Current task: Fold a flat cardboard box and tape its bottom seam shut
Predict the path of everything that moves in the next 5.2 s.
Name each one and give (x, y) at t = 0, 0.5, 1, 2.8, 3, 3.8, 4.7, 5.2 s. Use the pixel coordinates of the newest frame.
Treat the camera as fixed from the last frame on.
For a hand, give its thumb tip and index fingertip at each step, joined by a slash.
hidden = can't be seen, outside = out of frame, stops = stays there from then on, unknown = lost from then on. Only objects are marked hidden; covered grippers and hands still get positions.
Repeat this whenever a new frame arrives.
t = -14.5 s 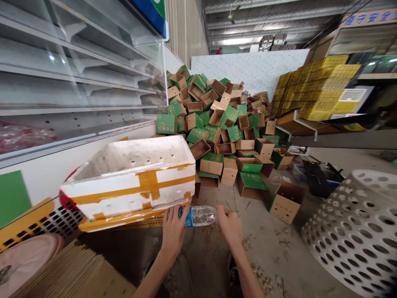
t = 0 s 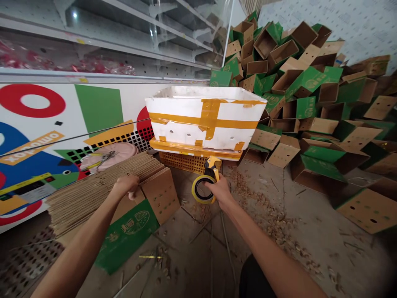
yellow tape dispenser with tape roll: (206, 184) (205, 185) (215, 184) (217, 186) (215, 185) (215, 191) (217, 242) (216, 275)
green and brown cardboard box: (135, 220) (137, 219) (143, 223) (184, 206) (183, 206) hidden (191, 202) (202, 207)
left hand: (131, 200)/(135, 192) (151, 179)/(151, 175) (155, 190)/(157, 186) (189, 192)/(187, 197) (188, 187)/(188, 196) unknown
right hand: (204, 183)/(208, 176) (203, 184)/(208, 176) (212, 184)/(215, 181) (215, 185)/(220, 179) (213, 185)/(219, 177) (215, 190)/(219, 183) (218, 243)/(218, 231) (216, 267)/(219, 258)

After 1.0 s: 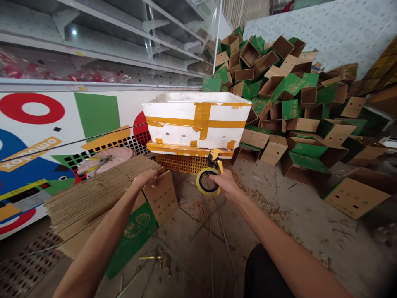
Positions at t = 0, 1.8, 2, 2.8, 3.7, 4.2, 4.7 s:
yellow tape dispenser with tape roll: (210, 177) (212, 180) (211, 180) (210, 185) (213, 227) (213, 251) (222, 251)
green and brown cardboard box: (143, 220) (182, 202) (181, 201) hidden (188, 198) (199, 201) (206, 211)
left hand: (154, 188)/(155, 184) (186, 186)/(185, 193) (185, 182)/(185, 192) unknown
right hand: (207, 176)/(210, 174) (210, 179)/(214, 174) (208, 180)/(214, 172) (210, 185)/(214, 178) (214, 227)/(215, 218) (213, 244)/(215, 237) (223, 245)/(222, 239)

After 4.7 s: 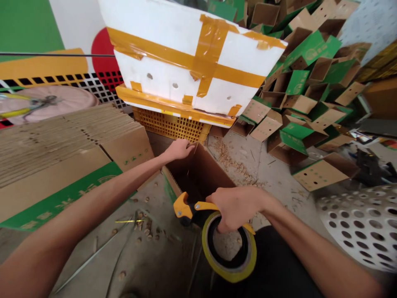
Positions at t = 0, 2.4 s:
yellow tape dispenser with tape roll: (221, 237) (219, 187)
green and brown cardboard box: (197, 180) (192, 190)
left hand: (194, 146)/(188, 150) (183, 171)/(175, 175)
right hand: (222, 230)/(223, 222) (213, 190)/(226, 190)

